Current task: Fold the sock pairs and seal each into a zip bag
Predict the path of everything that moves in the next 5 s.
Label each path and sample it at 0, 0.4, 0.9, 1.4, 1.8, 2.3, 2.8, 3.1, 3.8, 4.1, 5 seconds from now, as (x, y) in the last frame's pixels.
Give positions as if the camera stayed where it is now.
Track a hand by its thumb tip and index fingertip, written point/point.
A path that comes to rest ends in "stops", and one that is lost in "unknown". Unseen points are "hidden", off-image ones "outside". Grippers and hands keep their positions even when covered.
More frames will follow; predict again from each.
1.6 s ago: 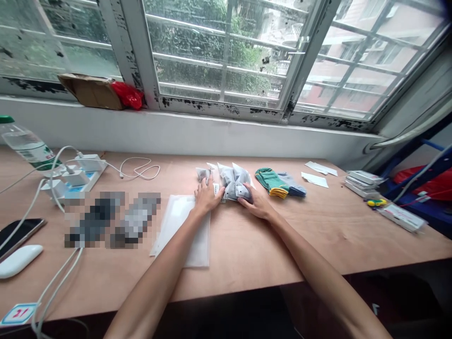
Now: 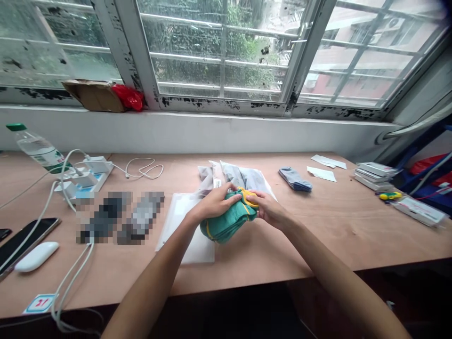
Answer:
green socks with yellow trim: (230, 218) (233, 228) (228, 229) (232, 227) (232, 228) stops
left hand: (241, 195)/(240, 193) (238, 207)/(236, 207) (241, 209)/(240, 214) (235, 207)/(235, 208) (238, 204)/(239, 206) (240, 204)/(239, 207) (237, 207)/(236, 207) (242, 208)/(236, 203) (234, 207)/(233, 209) (242, 210)/(240, 213) (243, 208)/(240, 209)
right hand: (247, 197)/(242, 193) (243, 209)/(245, 206) (250, 213)/(246, 210) (258, 216)/(254, 216) (256, 215)/(250, 210) (254, 215)/(245, 215) (255, 217)/(243, 215) (255, 216)/(243, 204) (254, 216)/(247, 215) (254, 216)/(243, 203) (255, 218)/(246, 209)

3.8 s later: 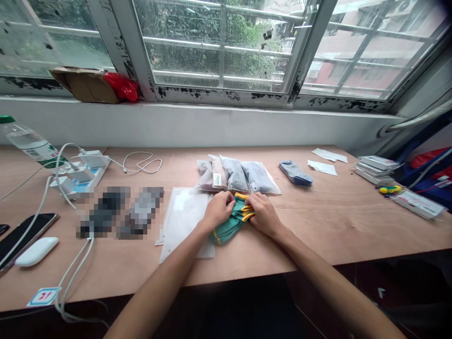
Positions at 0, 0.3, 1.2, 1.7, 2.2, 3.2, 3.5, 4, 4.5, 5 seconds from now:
green socks with yellow trim: (231, 223) (230, 224) (231, 224) (233, 224) (235, 217) (233, 205) (239, 195) (247, 188) (246, 189) (247, 193)
frosted zip bag: (186, 218) (186, 218) (186, 218) (186, 218) (186, 218) (192, 227) (208, 214) (223, 209) stops
left hand: (234, 201)/(233, 203) (243, 204)/(240, 208) (243, 202)/(240, 203) (237, 201)/(234, 203) (248, 212)/(243, 186) (210, 208)/(202, 214) (210, 187)/(205, 195) (233, 201)/(237, 200) (233, 190)/(228, 202) (232, 194)/(229, 203)
right hand: (254, 210)/(247, 209) (254, 210)/(243, 197) (255, 212)/(246, 203) (254, 214)/(245, 209) (245, 209)/(250, 189) (236, 208)/(233, 196) (241, 200)/(237, 188) (248, 191)/(245, 185) (242, 194)/(243, 188) (240, 209)/(238, 193)

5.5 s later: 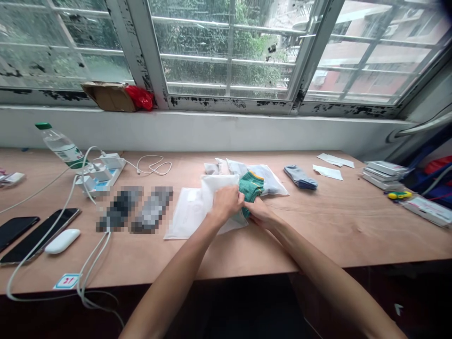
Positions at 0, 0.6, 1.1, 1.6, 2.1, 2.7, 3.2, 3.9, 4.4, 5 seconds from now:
green socks with yellow trim: (249, 190) (248, 193) (247, 200) (247, 199) (248, 202) (246, 204) (214, 208) (216, 201) (236, 202) (236, 203)
frosted zip bag: (222, 201) (221, 199) (224, 201) (223, 200) (223, 198) (223, 198) (224, 197) (226, 193) (236, 204) (237, 206)
left hand: (238, 193)/(236, 197) (242, 189)/(241, 194) (242, 186)/(241, 192) (245, 188)/(243, 194) (246, 192)/(246, 191) (246, 193)/(247, 195) (246, 194)/(247, 195) (254, 200)/(253, 201) (229, 177)/(229, 183) (231, 180)/(226, 185)
right hand: (237, 201)/(238, 196) (240, 210)/(237, 202) (238, 212)/(235, 197) (243, 197)/(242, 194) (247, 191)/(241, 188) (243, 199)/(239, 194) (236, 194)/(234, 192) (237, 189)/(231, 190) (240, 184)/(233, 182) (248, 181)/(235, 187)

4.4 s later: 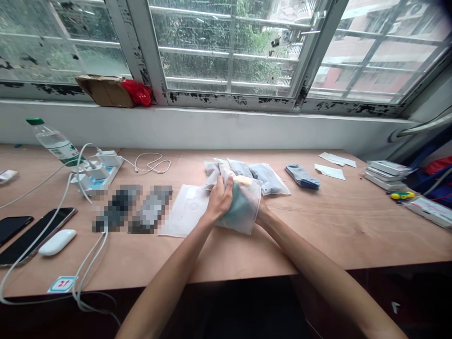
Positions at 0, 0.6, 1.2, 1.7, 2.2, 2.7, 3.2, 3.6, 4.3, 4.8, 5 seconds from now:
green socks with yellow trim: (238, 202) (238, 203) (236, 204) (233, 210) (232, 188) (262, 175) (274, 175) (271, 171) (259, 175) stops
frosted zip bag: (238, 203) (239, 206) (237, 202) (236, 207) (234, 182) (263, 174) (274, 174) (271, 171) (259, 175) stops
bag of blue-grey socks: (269, 179) (269, 179) (269, 179) (269, 179) (269, 179) (269, 179) (269, 179) (269, 179) (248, 175) stops
left hand: (231, 176)/(231, 182) (233, 179)/(228, 184) (238, 171)/(237, 164) (250, 172)/(251, 176) (227, 150)/(227, 153) (241, 151)/(239, 155) (265, 186)/(264, 194) (240, 177)/(239, 179) (240, 182)/(239, 187) (238, 184)/(237, 188) (234, 176)/(219, 172)
right hand: (242, 184)/(234, 181) (251, 180)/(237, 186) (248, 177)/(248, 180) (253, 169)/(250, 176) (254, 192)/(253, 200) (281, 185)/(278, 185) (287, 184)/(287, 188) (286, 177)/(283, 173) (256, 184)/(261, 170) (261, 197)/(262, 173) (264, 196)/(261, 173)

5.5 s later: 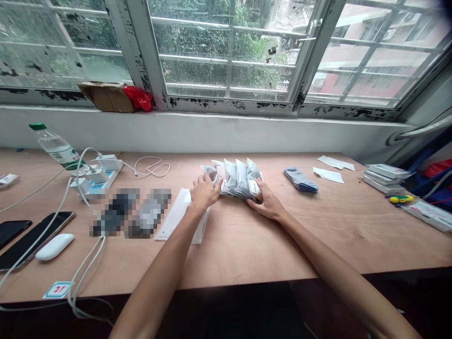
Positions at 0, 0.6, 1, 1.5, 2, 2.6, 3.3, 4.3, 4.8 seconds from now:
green socks with yellow trim: (254, 180) (259, 183) (264, 186) stops
grey socks with blue cuffs: (301, 181) (301, 181) (301, 181) (296, 182) (293, 187) (246, 218) (247, 223) (247, 224) (249, 220)
frosted zip bag: (254, 180) (259, 183) (265, 186) stops
frosted zip bag: (181, 217) (219, 222) (220, 216) (219, 216) (215, 222) stops
left hand: (220, 182)/(209, 181) (250, 199)/(247, 201) (261, 204)/(256, 209) (260, 203)/(256, 210) (275, 200)/(265, 182) (241, 212)/(240, 210) (250, 217)/(250, 220) (247, 213)/(248, 218) (235, 212)/(235, 211)
right hand: (248, 200)/(253, 178) (265, 213)/(266, 189) (294, 187)/(301, 178) (285, 195)/(288, 188) (284, 187)/(283, 187) (247, 215)/(248, 213) (255, 217)/(249, 219) (258, 220)/(251, 221) (261, 223)/(256, 222)

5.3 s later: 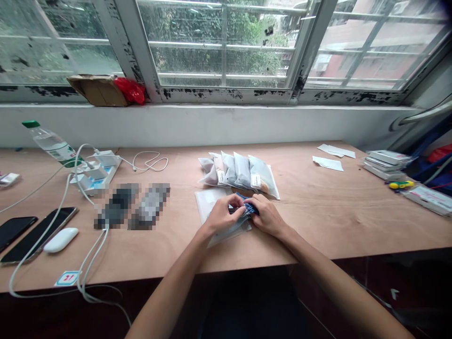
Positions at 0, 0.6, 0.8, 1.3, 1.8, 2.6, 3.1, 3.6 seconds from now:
grey socks with blue cuffs: (243, 211) (241, 209) (241, 210) (241, 208) (241, 209) (240, 209) (244, 210) (250, 193)
left hand: (248, 207)/(245, 209) (233, 198)/(235, 200) (239, 201)/(239, 199) (233, 200)/(231, 200) (231, 198)/(233, 202) (234, 198)/(230, 198) (247, 210)/(246, 197) (242, 189)/(242, 194)
right hand: (254, 211)/(244, 203) (257, 213)/(250, 209) (256, 211)/(246, 196) (257, 215)/(251, 210) (257, 216)/(251, 209) (257, 214)/(248, 207) (255, 214)/(247, 205) (248, 205)/(243, 201)

